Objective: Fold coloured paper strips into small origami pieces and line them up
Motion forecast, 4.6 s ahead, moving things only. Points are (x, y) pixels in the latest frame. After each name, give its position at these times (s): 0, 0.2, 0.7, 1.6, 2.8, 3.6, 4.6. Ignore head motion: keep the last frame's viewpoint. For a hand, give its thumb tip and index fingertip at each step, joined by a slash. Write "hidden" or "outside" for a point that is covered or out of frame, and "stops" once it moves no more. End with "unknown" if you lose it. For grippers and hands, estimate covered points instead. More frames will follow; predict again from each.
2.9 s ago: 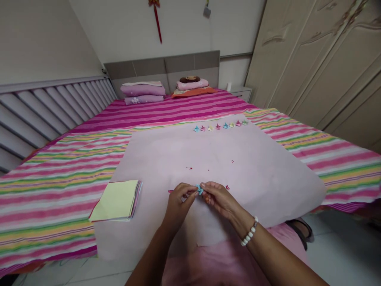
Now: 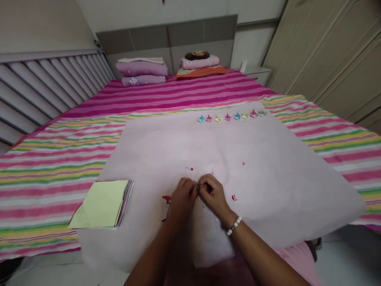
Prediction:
small blue origami piece: (198, 187) (197, 187) (196, 187) (196, 187) (186, 146) (193, 120) (192, 121)
left hand: (194, 187)/(197, 189) (192, 187)/(195, 189) (189, 188)/(196, 184) (185, 191)/(193, 187) (181, 149)/(185, 152) (193, 124)/(190, 122) (186, 132)/(186, 132)
right hand: (202, 187)/(200, 188) (203, 187)/(200, 188) (203, 187)/(198, 187) (202, 186)/(197, 185) (200, 183)/(199, 173) unknown

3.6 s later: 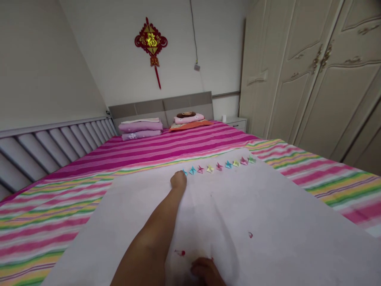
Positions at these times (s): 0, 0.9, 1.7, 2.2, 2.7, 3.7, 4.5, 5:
left hand: (186, 177)/(183, 175) (176, 191)/(177, 191) outside outside outside outside outside outside

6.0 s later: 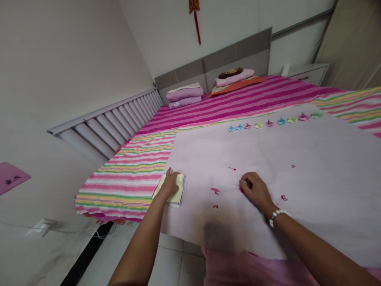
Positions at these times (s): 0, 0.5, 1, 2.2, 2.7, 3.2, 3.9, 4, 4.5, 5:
pale yellow paper sheet: (170, 188) (171, 189) (169, 190) (241, 238) (263, 249) (276, 266) (265, 238) (258, 239) (248, 232) (248, 238)
left hand: (174, 188)/(179, 174) (172, 187)/(176, 174) (165, 181)/(168, 179) (238, 216)/(231, 212) (268, 252)/(257, 239) (257, 249)/(253, 244) (269, 243)/(260, 219) (262, 233)/(255, 215) (252, 239)/(249, 225) (246, 236)/(247, 222)
right hand: (242, 181)/(242, 183) (242, 181)/(242, 183) (242, 181)/(242, 183) (251, 238)/(236, 216) (275, 237)/(267, 234) (292, 248)/(289, 236) (297, 240)/(286, 231) (285, 243)/(281, 243) (277, 244)/(270, 247) (276, 263)/(256, 253)

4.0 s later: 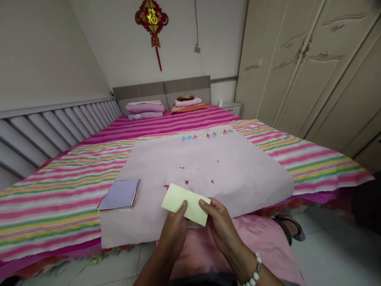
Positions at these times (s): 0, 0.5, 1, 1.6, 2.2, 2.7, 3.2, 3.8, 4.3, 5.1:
pale yellow paper sheet: (186, 204) (181, 201) (180, 204) (181, 204) (183, 202) (189, 208) (195, 213) (198, 224) (198, 219) (194, 221)
left hand: (189, 200)/(189, 192) (182, 204)/(183, 198) (178, 203)/(182, 197) (178, 206)/(182, 200) (189, 212)/(188, 202) (189, 213)/(187, 211) (189, 216)/(185, 204) (191, 217)/(191, 220) (190, 215)/(187, 225) (188, 216)/(188, 228)
right hand: (199, 199)/(200, 203) (197, 203)/(195, 209) (197, 218)/(184, 212) (193, 211)/(189, 213) (193, 209)/(195, 214) (192, 212)/(195, 216) (195, 211)/(192, 203) (192, 215)/(194, 203) (204, 199)/(198, 202) (196, 203)/(198, 220)

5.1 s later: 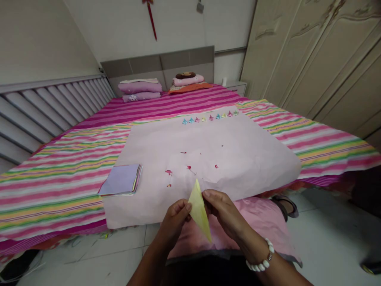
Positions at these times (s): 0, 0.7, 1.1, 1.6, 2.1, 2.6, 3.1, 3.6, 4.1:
pale yellow paper sheet: (199, 208) (201, 213) (201, 207) (200, 210) (199, 210) (196, 202) (199, 198) (199, 194) (198, 197)
left hand: (192, 202)/(192, 214) (194, 206)/(192, 218) (195, 203)/(193, 213) (199, 203)/(199, 197) (195, 208)/(197, 199) (194, 204)/(193, 192) (197, 203)/(196, 202) (197, 198)/(197, 195) (193, 204)/(189, 190)
right hand: (202, 191)/(203, 207) (203, 192)/(204, 203) (198, 205)/(198, 202) (200, 203)/(195, 206) (206, 203)/(200, 201) (198, 206)/(199, 189) (203, 198)/(202, 185) (199, 202)/(200, 202) (197, 205)/(199, 207)

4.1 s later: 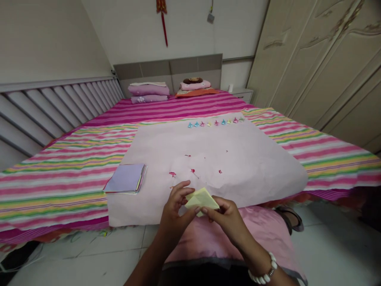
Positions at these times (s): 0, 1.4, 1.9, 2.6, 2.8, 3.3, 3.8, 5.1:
left hand: (197, 207)/(193, 192) (193, 207)/(196, 198) (190, 207)/(197, 211) (197, 212)/(194, 205) (198, 210)/(198, 207) (195, 211)/(198, 209) (192, 214)/(200, 211) (202, 212)/(206, 207)
right hand: (201, 208)/(203, 210) (200, 209)/(201, 211) (203, 208)/(204, 212) (200, 211)/(202, 213) (200, 211)/(201, 212) (203, 212)/(203, 213) (210, 211)/(203, 211) (204, 206)/(208, 209)

